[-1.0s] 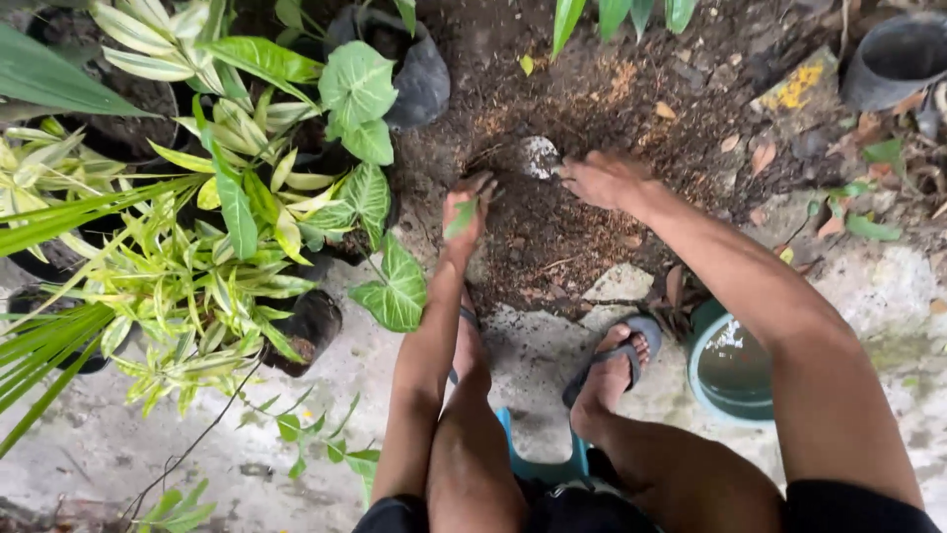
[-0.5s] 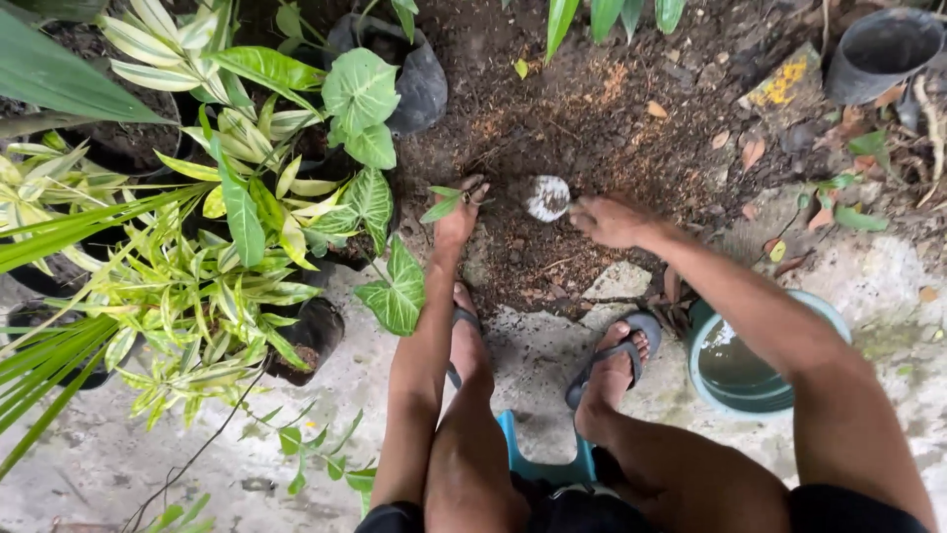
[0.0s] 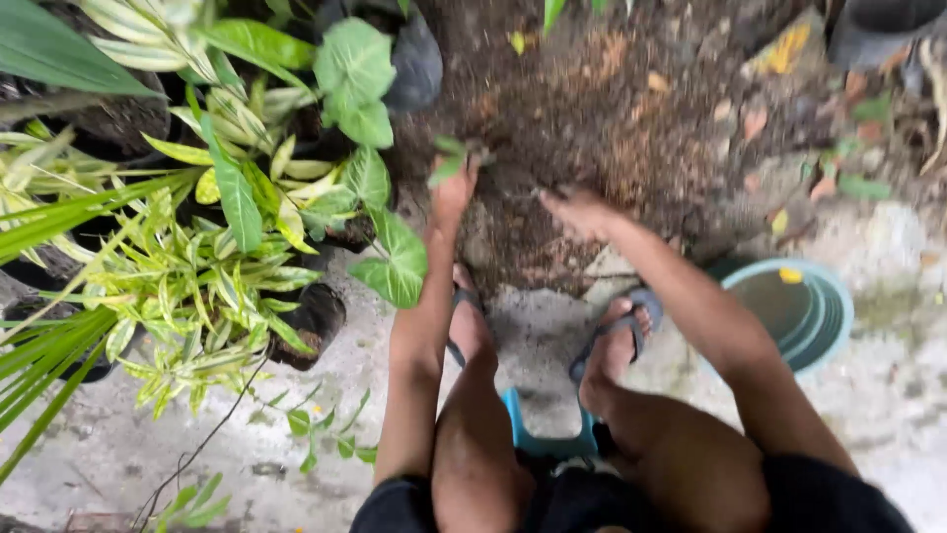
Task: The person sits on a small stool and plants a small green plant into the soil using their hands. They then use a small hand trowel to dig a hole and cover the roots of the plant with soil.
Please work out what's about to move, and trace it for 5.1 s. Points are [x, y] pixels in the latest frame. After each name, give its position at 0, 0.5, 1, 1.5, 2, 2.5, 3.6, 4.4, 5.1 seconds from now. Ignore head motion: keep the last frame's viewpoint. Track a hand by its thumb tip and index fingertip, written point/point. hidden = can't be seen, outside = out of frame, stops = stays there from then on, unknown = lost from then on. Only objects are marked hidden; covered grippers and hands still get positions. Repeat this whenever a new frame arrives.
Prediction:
small green seedling: [451, 158] [498, 137] [473, 145] [451, 136] [447, 138] [471, 140] [498, 125] [474, 121] [479, 114]
small metal hand trowel: [519, 184] [529, 193] [516, 203] [507, 202] [516, 204] [516, 208] [518, 206] [516, 198] [511, 200]
left hand: [482, 180]/[464, 170] [499, 144]/[479, 130] [494, 147]/[474, 164] [485, 144]/[464, 159] [480, 144]/[460, 150] [499, 152]/[473, 141] [514, 129]/[484, 117] [503, 132]/[486, 125] [505, 136]/[491, 130]
right hand: [543, 203]/[559, 208] [551, 194]/[557, 208] [532, 217]/[531, 229] [537, 214]/[527, 220] [541, 223]/[538, 226] [550, 211]/[538, 229] [554, 210]/[546, 224] [546, 202]/[538, 219] [535, 205]/[528, 218]

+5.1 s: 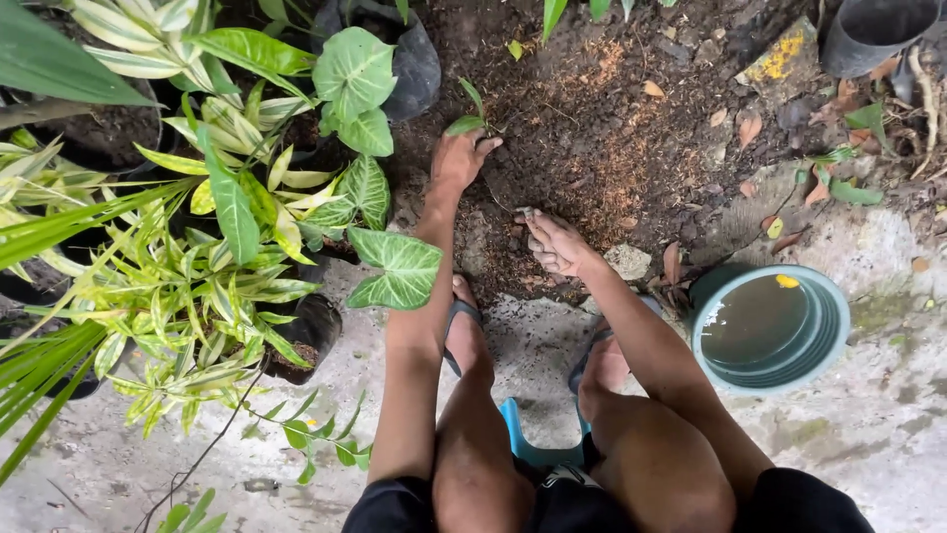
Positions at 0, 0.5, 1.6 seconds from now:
small green seedling: [473, 116] [441, 111] [479, 115]
left hand: [501, 137]/[486, 132] [485, 135]/[465, 135] [508, 138]/[491, 129]

